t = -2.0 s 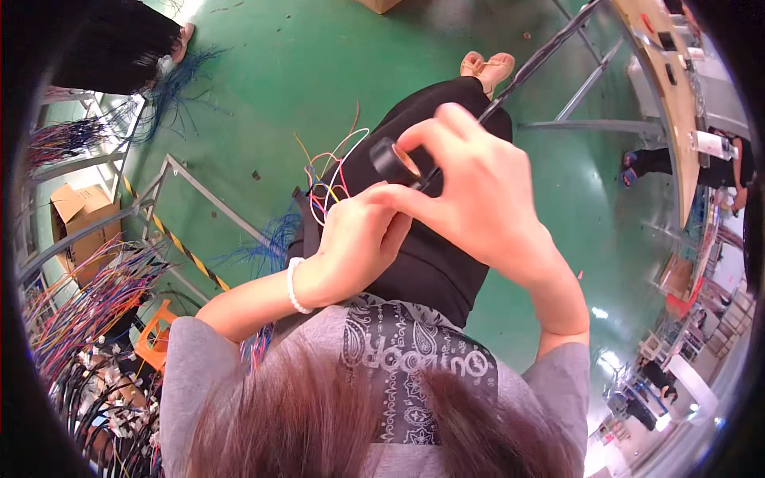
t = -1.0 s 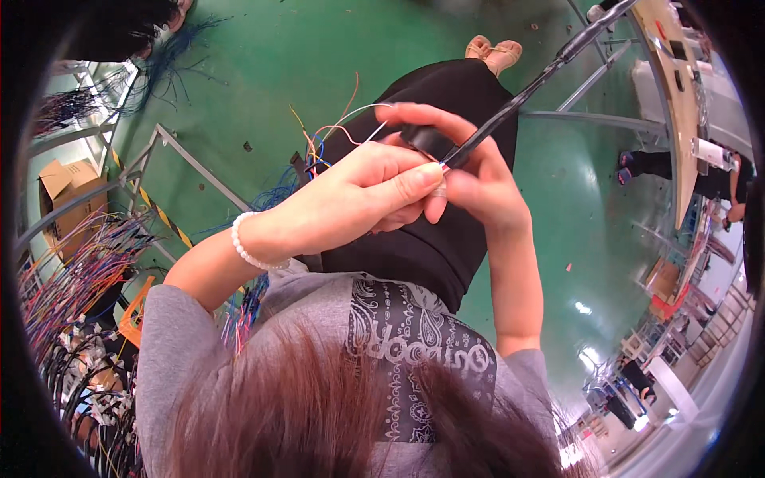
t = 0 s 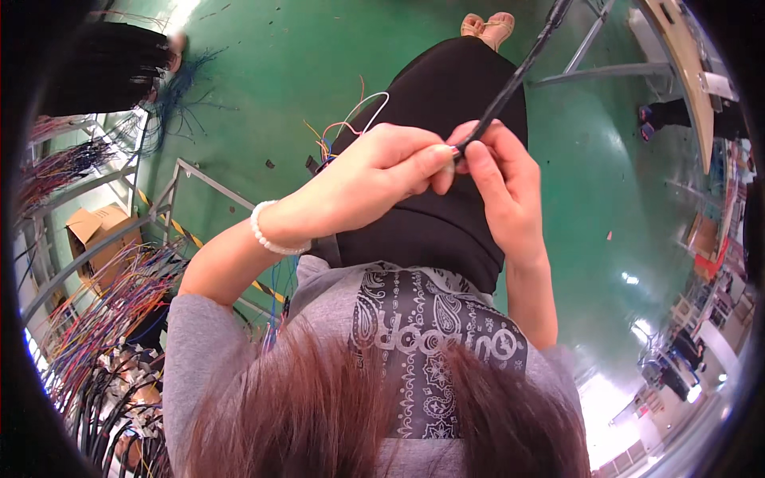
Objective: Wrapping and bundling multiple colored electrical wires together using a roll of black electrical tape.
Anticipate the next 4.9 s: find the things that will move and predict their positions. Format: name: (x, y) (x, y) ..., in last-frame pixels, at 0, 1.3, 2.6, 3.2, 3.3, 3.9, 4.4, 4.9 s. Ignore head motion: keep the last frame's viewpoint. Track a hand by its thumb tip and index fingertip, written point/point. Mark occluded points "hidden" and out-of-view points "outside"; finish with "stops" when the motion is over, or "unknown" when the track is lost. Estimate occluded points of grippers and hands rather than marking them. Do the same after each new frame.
multicolored wire harness: (461, 148) (528, 105) (403, 208) (428, 206) (421, 202) (414, 190) (411, 174) (415, 183)
left hand: (460, 152)/(439, 194) (520, 34)/(554, 110) (389, 257)/(415, 218) (408, 259)/(426, 219) (402, 250)/(414, 219) (402, 239)/(394, 227) (392, 265)/(393, 206) (402, 293)/(406, 206)
right hand: (476, 155)/(458, 155) (512, 161)/(518, 153) (416, 287)/(414, 271) (422, 290)/(413, 276) (428, 287)/(419, 272) (416, 254)/(403, 242) (392, 239)/(385, 223) (404, 237)/(400, 234)

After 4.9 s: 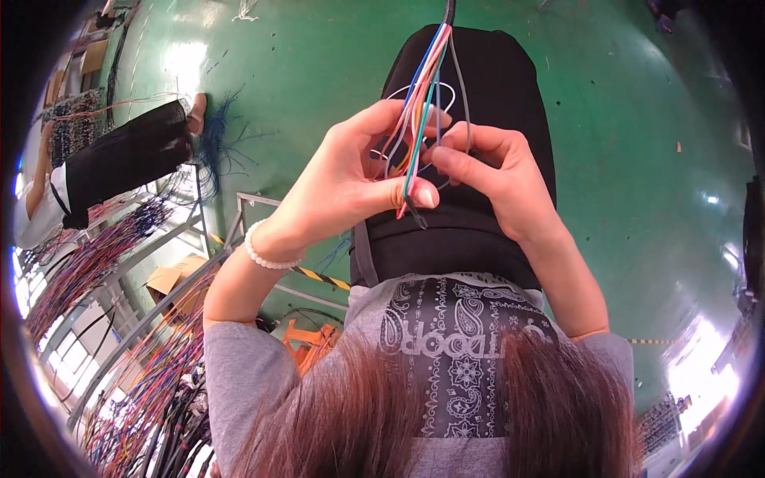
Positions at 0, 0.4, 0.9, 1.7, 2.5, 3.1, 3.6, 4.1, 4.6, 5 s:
black electrical tape roll: hidden (486, 177) hidden hidden (496, 129) hidden hidden hidden hidden (468, 150)
multicolored wire harness: (423, 93) (399, 86) (407, 86) (342, 84) (391, 101) (414, 81) (423, 82) (419, 79) (416, 87) (416, 89)
left hand: (440, 202)/(430, 125) (372, 147)/(396, 124) (420, 151)/(400, 141) (319, 133)/(317, 135) (391, 190)/(378, 167) (366, 161)/(360, 145) (428, 153)/(438, 159) (415, 166)/(424, 170) (417, 169)/(430, 160) (421, 163)/(438, 154)
right hand: (439, 156)/(437, 157) (484, 119)/(472, 132) (442, 124)/(442, 129) (443, 156)/(442, 160) (466, 76)/(464, 96) (429, 161)/(431, 165) (438, 177)/(429, 164) (450, 178)/(443, 162) (450, 165)/(449, 159) (442, 161)/(436, 156)

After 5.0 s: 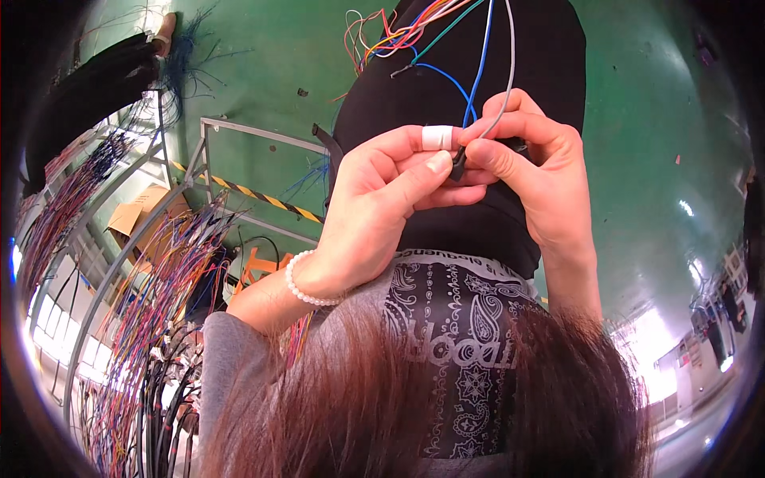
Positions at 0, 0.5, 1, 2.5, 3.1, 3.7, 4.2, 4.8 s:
black electrical tape roll: (512, 148) (513, 153) (494, 163) (497, 114) (484, 103) (451, 135) (449, 130) (441, 131)
multicolored wire harness: (460, 42) (464, 36) (452, 41) (453, 37) (433, 26) (436, 25) (436, 20) (453, 30)
left hand: (446, 150)/(467, 135) (457, 171)/(458, 133) (429, 170)/(435, 147) (420, 179)/(423, 146) (422, 141)/(423, 102) (417, 134)/(430, 154) (413, 132)/(416, 181) (419, 145)/(425, 177)
right hand: (474, 152)/(467, 142) (470, 142)/(463, 134) (462, 150)/(439, 129) (448, 118)/(441, 105) (424, 103)/(429, 98) (440, 145)/(419, 96) (464, 186)/(413, 109) (461, 167)/(422, 103)

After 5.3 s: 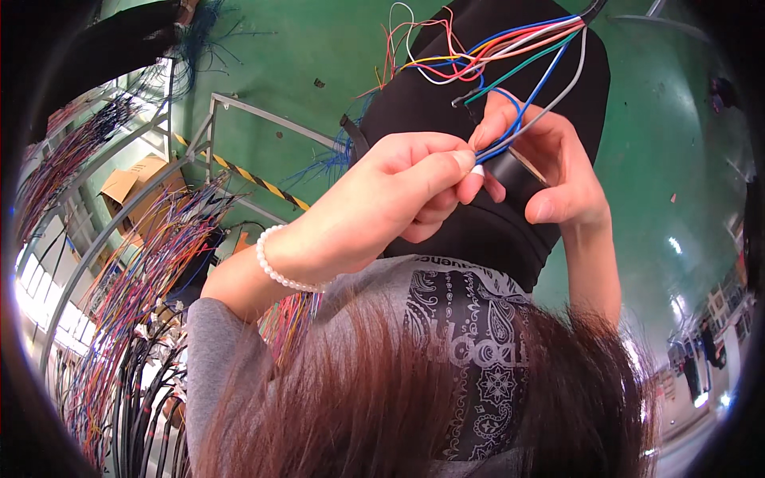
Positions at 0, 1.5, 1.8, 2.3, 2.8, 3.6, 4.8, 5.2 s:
black electrical tape roll: (516, 173) (488, 186) (454, 109) (466, 118) (507, 157) (491, 134) (465, 134) (576, 177)
multicolored wire harness: (520, 62) (509, 63) (515, 55) (481, 58) (498, 47) (514, 46) (540, 53) (528, 63)
left hand: (478, 160)/(462, 199) (439, 162)/(449, 151) (458, 162)/(479, 153) (415, 97)/(480, 163) (437, 144)/(435, 135) (463, 159)/(458, 220) (472, 197)/(458, 263) (442, 201)/(444, 196)
right hand: (528, 230)/(480, 141) (470, 227)/(478, 135) (523, 137)/(507, 111) (497, 133)/(434, 78) (521, 153)/(480, 124) (507, 175)/(433, 105) (537, 176)/(466, 106) (655, 173)/(537, 116)

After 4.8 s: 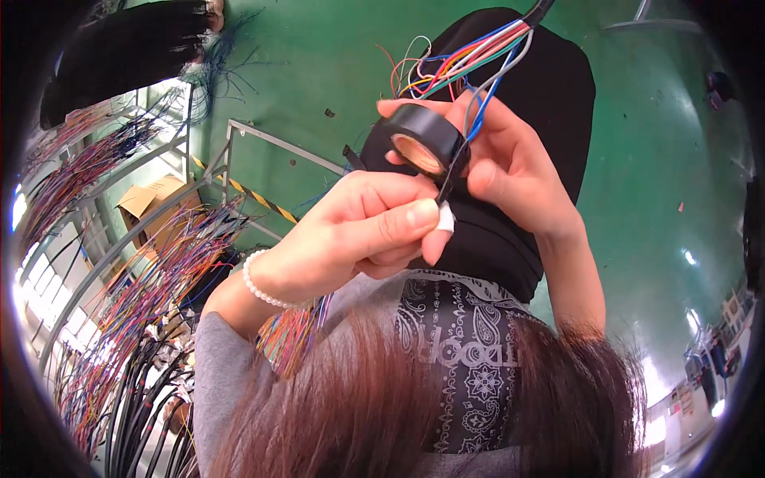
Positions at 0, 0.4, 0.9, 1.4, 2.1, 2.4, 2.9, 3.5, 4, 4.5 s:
black electrical tape roll: (427, 142) (528, 168) (460, 124) (477, 161) (567, 239) (589, 202) (555, 187) (525, 240) (502, 219) (550, 140)
multicolored wire harness: (484, 66) (490, 79) (511, 81) (508, 83) (548, 128) (512, 96) (532, 100) (512, 117) (481, 103) (480, 78)
left hand: (435, 194)/(430, 256) (423, 208)/(423, 202) (453, 229)/(447, 230) (438, 223)/(437, 216) (428, 207)/(439, 196) (446, 222)/(443, 215) (471, 262)/(443, 267) (422, 142)/(405, 163) (475, 186)/(473, 169) (456, 144)/(447, 144)
right hand: (484, 168)/(433, 122) (591, 144)/(497, 123) (503, 109)/(488, 85) (564, 158)/(491, 136) (537, 212)/(537, 223) (546, 210)/(560, 175) (514, 155)/(506, 137) (488, 217)/(477, 222) (466, 193)/(468, 199) (515, 112)/(506, 111)

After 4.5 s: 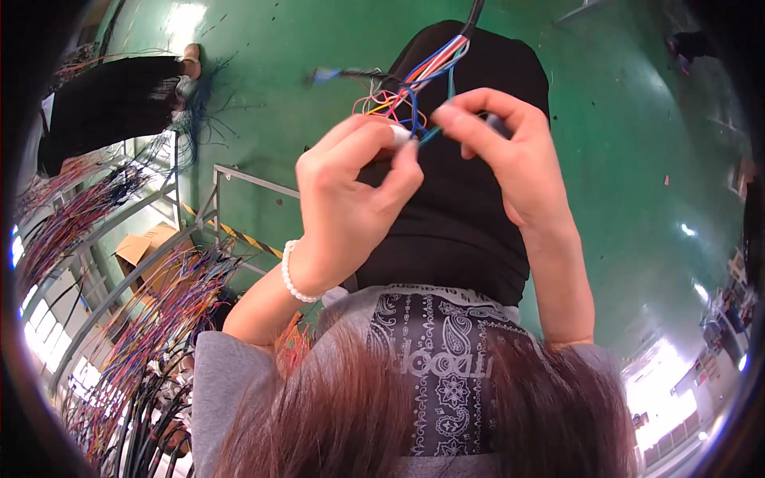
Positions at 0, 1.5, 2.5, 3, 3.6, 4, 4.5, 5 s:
black electrical tape roll: (496, 127) (488, 165) (459, 143) (467, 158) (464, 157) (467, 166) (468, 162) (446, 165)
multicolored wire harness: (418, 84) (436, 102) (418, 105) (420, 112) (415, 110) (422, 119) (418, 109) (418, 105)
left hand: (407, 148)/(398, 149) (437, 198)/(440, 162) (408, 194)/(417, 179) (412, 209)/(419, 181) (406, 201)/(421, 181) (406, 213)/(423, 189) (412, 171)/(422, 173) (404, 182)/(413, 200)
right hand: (456, 107)/(451, 109) (439, 160)/(451, 163) (422, 151)/(425, 155) (418, 166)/(428, 175) (417, 158)/(420, 158) (416, 172)/(421, 169) (417, 169)/(428, 169) (442, 171)/(414, 133)

